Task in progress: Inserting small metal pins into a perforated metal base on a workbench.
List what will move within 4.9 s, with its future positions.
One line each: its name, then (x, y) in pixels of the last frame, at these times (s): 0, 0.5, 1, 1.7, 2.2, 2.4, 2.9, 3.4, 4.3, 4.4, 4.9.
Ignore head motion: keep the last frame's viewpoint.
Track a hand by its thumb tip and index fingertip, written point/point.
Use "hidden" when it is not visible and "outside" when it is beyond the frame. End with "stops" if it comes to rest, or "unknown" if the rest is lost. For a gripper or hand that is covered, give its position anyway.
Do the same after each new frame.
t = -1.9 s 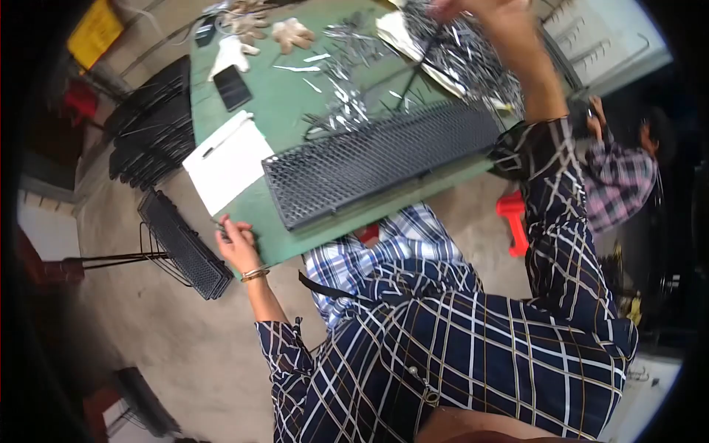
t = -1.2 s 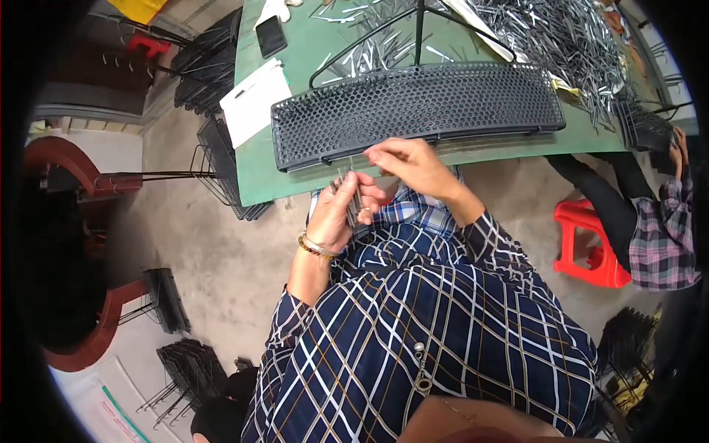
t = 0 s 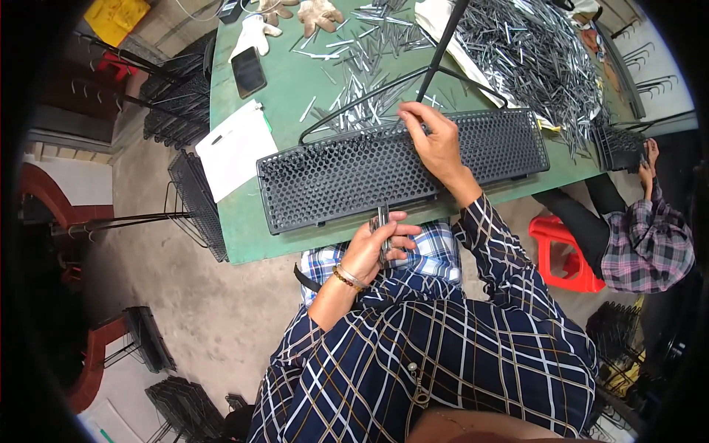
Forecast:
right hand: (406, 116)/(405, 106) (392, 134)/(388, 124) (392, 171)/(390, 170) (388, 125)/(388, 119) (383, 177)/(383, 174) (389, 189)/(387, 192) (394, 124)/(391, 120) (379, 138)/(380, 130) (404, 120)/(403, 117) (402, 119)/(401, 116) (384, 143)/(386, 134)

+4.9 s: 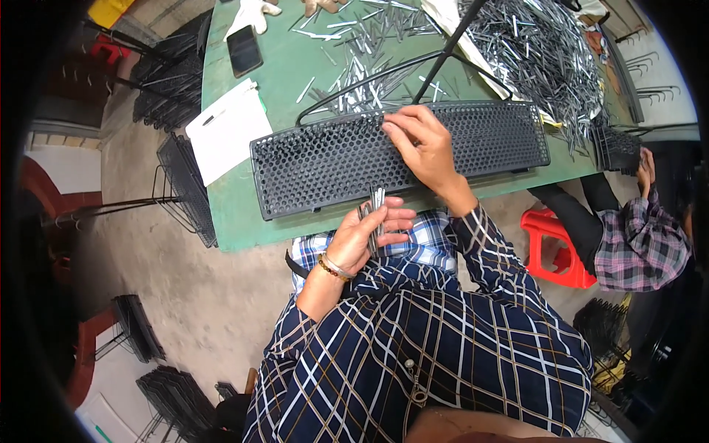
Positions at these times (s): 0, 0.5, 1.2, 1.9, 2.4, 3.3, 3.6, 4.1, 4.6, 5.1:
bunch of small metal pins: (374, 215) (344, 225) (307, 231) (306, 232) (297, 226) (312, 237) (311, 237) (300, 230) (309, 237) (307, 242)
left hand: (384, 205)/(400, 202) (352, 210)/(372, 211) (310, 218)/(325, 207) (309, 220)/(323, 209) (294, 212)/(313, 199) (315, 223)/(330, 213) (316, 222)/(332, 214) (302, 214)/(320, 210) (308, 216)/(324, 205) (307, 218)/(323, 206)
right hand: (388, 129)/(391, 120) (344, 199)/(346, 200) (253, 146)/(256, 141) (255, 161)/(258, 151) (286, 190)/(289, 190) (258, 161)/(256, 153) (262, 166)/(257, 156) (283, 202)/(287, 203) (266, 147)/(264, 140) (273, 167)/(266, 157)

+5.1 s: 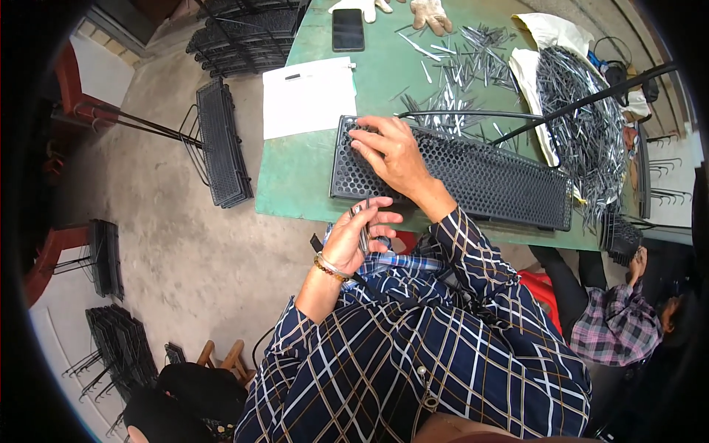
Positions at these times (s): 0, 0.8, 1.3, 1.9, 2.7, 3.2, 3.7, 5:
bunch of small metal pins: (362, 230) (371, 230) (375, 242) (369, 234) (375, 234) (360, 228) (361, 225) (376, 225)
left hand: (373, 208)/(388, 202) (385, 224)/(393, 214) (378, 238)/(393, 228) (374, 226)/(390, 221) (383, 221)/(397, 214) (367, 216)/(381, 208) (370, 213)/(382, 205) (392, 217)/(403, 211)
right hand: (360, 147)/(357, 135) (385, 142)/(381, 140) (375, 130)/(376, 122) (370, 188)/(373, 190) (386, 130)/(386, 120) (393, 132)/(392, 123) (394, 132)/(392, 123) (380, 137)/(380, 128)

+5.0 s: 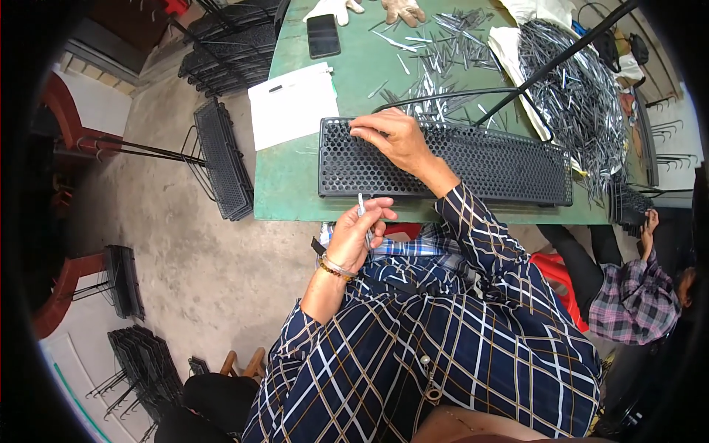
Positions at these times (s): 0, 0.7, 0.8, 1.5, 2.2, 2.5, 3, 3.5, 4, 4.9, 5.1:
bunch of small metal pins: (364, 219) (366, 219) (366, 219) (366, 219) (371, 221) (371, 221) (372, 225) (379, 219) (372, 207) (377, 224) (379, 226)
right hand: (357, 134)/(355, 125) (357, 140)/(357, 132) (357, 140)/(357, 133) (358, 143)/(356, 136) (354, 146)/(351, 135) (356, 144)/(354, 132) (376, 163)/(372, 157) (384, 174)/(381, 180) (390, 175)/(384, 179) (394, 143)/(390, 143) (385, 125)/(384, 120)

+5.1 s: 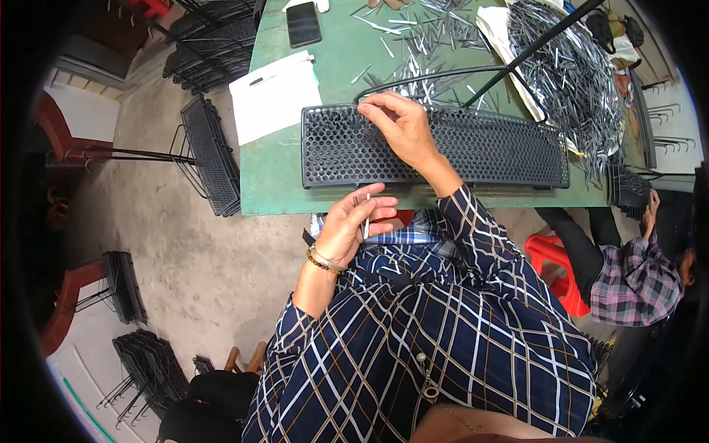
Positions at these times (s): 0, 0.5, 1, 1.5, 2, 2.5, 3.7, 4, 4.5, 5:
left hand: (373, 200)/(382, 187) (368, 204)/(379, 191) (372, 206)/(380, 194) (374, 206)/(383, 194) (375, 213)/(382, 191) (373, 203)/(357, 169) (362, 208)/(369, 191) (362, 208)/(369, 192) (336, 200)/(340, 186) (282, 163)/(278, 150)
right hand: (366, 111)/(366, 106) (362, 115)/(362, 111) (359, 123)/(360, 118) (358, 128)/(361, 122) (366, 127)/(368, 118) (370, 194)/(365, 191) (372, 122)/(374, 113) (368, 127)/(369, 117) (388, 127)/(386, 116) (527, 154)/(530, 148)

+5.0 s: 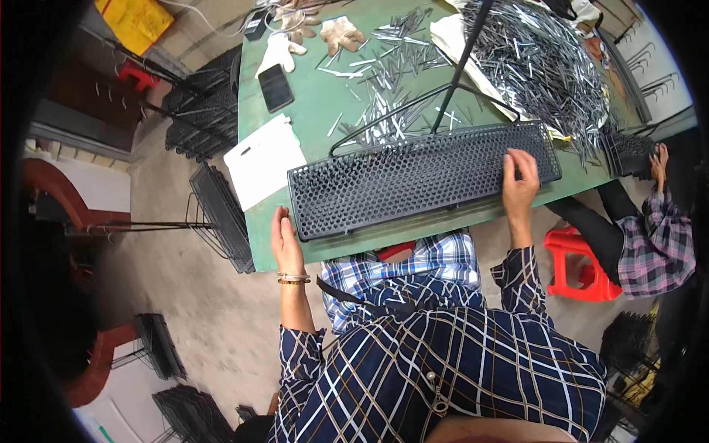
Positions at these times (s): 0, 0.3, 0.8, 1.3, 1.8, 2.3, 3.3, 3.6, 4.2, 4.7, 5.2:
black perforated metal rack with pole: (423, 176) (422, 170) (431, 173) (435, 180) (440, 185) (434, 189) stops
right hand: (508, 158)/(511, 151) (539, 146)/(547, 141) (531, 146)/(548, 142) (533, 152)/(546, 145) (540, 94)/(548, 72) (535, 87)/(541, 68) (530, 79)/(539, 63) (528, 73)/(533, 56) (526, 74)/(529, 53) stops

